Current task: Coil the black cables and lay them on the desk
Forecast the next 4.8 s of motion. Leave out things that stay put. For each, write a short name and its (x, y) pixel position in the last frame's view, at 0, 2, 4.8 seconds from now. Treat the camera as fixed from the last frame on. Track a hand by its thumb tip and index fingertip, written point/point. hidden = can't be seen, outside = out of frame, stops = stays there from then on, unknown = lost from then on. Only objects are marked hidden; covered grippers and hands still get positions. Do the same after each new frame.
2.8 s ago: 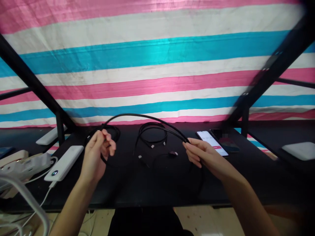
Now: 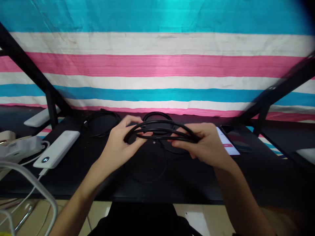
black cable: (158, 139) (121, 179) (122, 229)
left hand: (147, 135)/(147, 135) (93, 140)/(93, 129) (70, 105)/(85, 111)

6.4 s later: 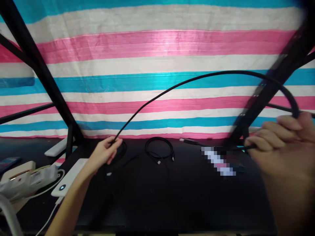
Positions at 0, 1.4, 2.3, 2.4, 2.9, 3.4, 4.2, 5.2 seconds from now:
black cable: (180, 85) (155, 147) (156, 145) (158, 148) (161, 155) (159, 141) (157, 161) (159, 158)
left hand: (123, 140)/(121, 143) (145, 139)/(139, 151) (144, 139)/(129, 124) (144, 139)/(134, 128) (157, 146)/(146, 158) (148, 139)/(138, 153) (151, 154)/(144, 160) (149, 153)/(143, 168)

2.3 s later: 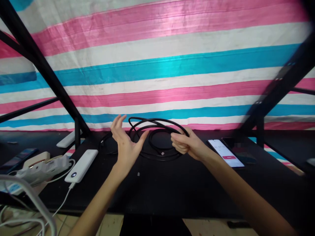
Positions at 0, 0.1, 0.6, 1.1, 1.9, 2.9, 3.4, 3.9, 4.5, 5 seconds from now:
black cable: (157, 136) (161, 139) (172, 146) (173, 135) (162, 154) (161, 150) (159, 162) (166, 137) (168, 144) (170, 149)
left hand: (146, 130)/(129, 115) (146, 131)/(134, 119) (160, 138)/(148, 149) (150, 130)/(140, 144) (153, 145)/(146, 152) (152, 144)/(146, 159) (163, 164)/(160, 163) (160, 148)/(154, 147) (150, 129)/(153, 137) (151, 136)/(153, 142)
right hand: (170, 135)/(186, 144) (169, 140)/(186, 148) (162, 142)/(163, 140) (185, 121)/(187, 136) (158, 147)/(160, 147) (165, 143)/(169, 139) (164, 160)/(163, 161) (173, 131)/(174, 139) (165, 141)/(171, 147) (167, 137)/(172, 145)

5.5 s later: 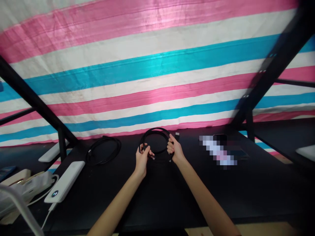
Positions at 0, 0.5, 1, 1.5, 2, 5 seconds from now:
black cable: (103, 151) (103, 151) (102, 151) (107, 160) (127, 178) hidden
left hand: (150, 145)/(147, 145) (146, 145)/(142, 136) (121, 146)/(118, 143) (113, 165)/(112, 174) (114, 188)/(125, 191) (123, 182)/(122, 169)

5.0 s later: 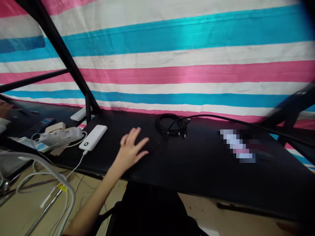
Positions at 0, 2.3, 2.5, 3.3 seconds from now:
left hand: (143, 147)/(144, 137) (171, 191)/(174, 186) (188, 222)/(190, 218) (134, 186)/(133, 177)

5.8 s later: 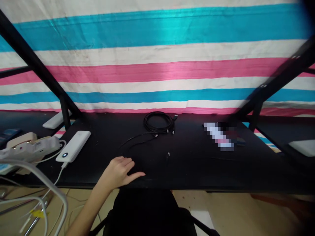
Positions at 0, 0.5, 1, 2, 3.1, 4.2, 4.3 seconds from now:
black cable: (140, 139) (132, 138) (166, 137) (174, 138) (179, 139) (171, 140) (170, 137)
left hand: (142, 170)/(132, 171) (127, 154)/(127, 149) (158, 149)/(150, 159) (139, 150)/(135, 136) (113, 131)/(117, 135) (169, 143)/(170, 142) (161, 139)/(163, 133)

